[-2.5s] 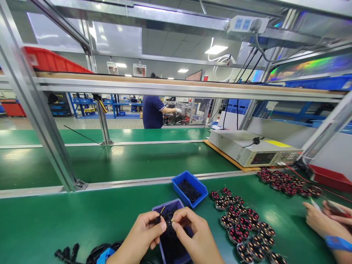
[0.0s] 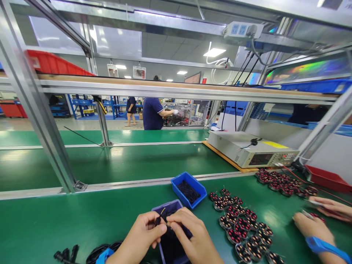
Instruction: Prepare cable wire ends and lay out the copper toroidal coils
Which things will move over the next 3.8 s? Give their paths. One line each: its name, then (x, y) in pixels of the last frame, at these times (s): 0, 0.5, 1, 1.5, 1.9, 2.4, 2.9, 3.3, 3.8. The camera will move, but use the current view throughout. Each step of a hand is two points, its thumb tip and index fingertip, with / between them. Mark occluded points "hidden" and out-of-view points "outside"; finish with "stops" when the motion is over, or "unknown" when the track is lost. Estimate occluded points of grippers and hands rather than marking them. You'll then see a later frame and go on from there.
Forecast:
left hand: (170, 221)/(164, 229) (169, 233)/(164, 227) (168, 216)/(167, 223) (168, 214)/(165, 223) (169, 216)/(163, 227) stops
right hand: (172, 223)/(167, 225) (172, 231)/(171, 238) (166, 235)/(166, 238) (172, 219)/(164, 224) (177, 220)/(173, 222) (177, 223)/(174, 227) (176, 223)/(174, 228) (173, 222)/(171, 224) (175, 218)/(173, 220)

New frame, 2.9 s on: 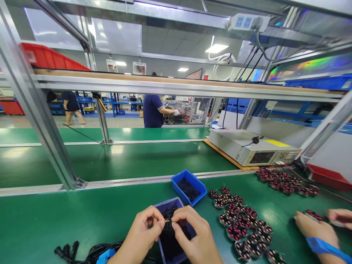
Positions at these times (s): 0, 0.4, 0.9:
right hand: (176, 221)/(174, 226) (173, 220)/(171, 222) (175, 216)/(173, 218)

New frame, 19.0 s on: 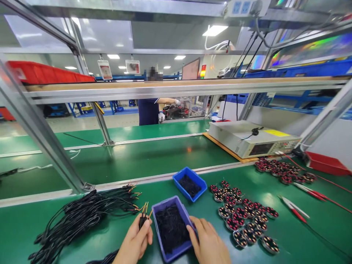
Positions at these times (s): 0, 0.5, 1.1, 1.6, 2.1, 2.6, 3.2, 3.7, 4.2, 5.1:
bunch of black cables with yellow wire ends: (143, 222) (147, 220) (148, 219) (147, 220) (147, 220) (147, 220) (148, 221) stops
purple bin of black sleeves: (173, 227) (166, 226) stops
left hand: (148, 215)/(150, 223) (156, 217)/(153, 225) (158, 211)/(155, 222) (157, 211)/(155, 222) (157, 211)/(155, 223) (157, 212)/(155, 222) (158, 213)/(156, 224) (159, 214)/(156, 226) stops
right hand: (193, 219)/(189, 215) (158, 225)/(161, 226) (168, 212)/(161, 217) (170, 211)/(164, 217) (170, 211)/(164, 217) (170, 211)/(164, 216) (171, 210)/(166, 217) (169, 213)/(163, 219) (168, 214)/(160, 218) (165, 216)/(160, 219)

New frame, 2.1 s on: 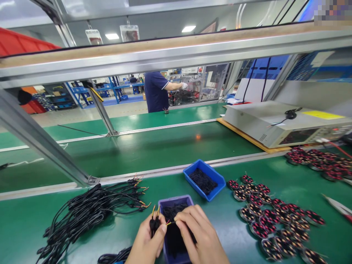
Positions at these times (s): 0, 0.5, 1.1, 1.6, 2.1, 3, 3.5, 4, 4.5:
bunch of black cables with yellow wire ends: (155, 225) (155, 225) (156, 226) (157, 226) (159, 226) (158, 227) (159, 227) (164, 224) (161, 222)
small black sleeve: (174, 221) (174, 222) (175, 222) (172, 226) (171, 226) (173, 228) (170, 235) hidden hidden
left hand: (166, 217)/(165, 226) (167, 218)/(164, 226) (168, 219)/(165, 228) (169, 220)/(166, 230) (171, 221)/(168, 230) (171, 223)/(167, 233) (168, 225)/(164, 222) (174, 217)/(173, 226) (177, 217)/(168, 226)
right hand: (182, 218)/(175, 224) (183, 218)/(175, 223) (183, 216)/(178, 224) (181, 220)/(174, 227) (180, 220)/(170, 225) (176, 223)/(170, 226) (177, 234)/(172, 242) (172, 216)/(175, 225) (179, 215)/(175, 221)

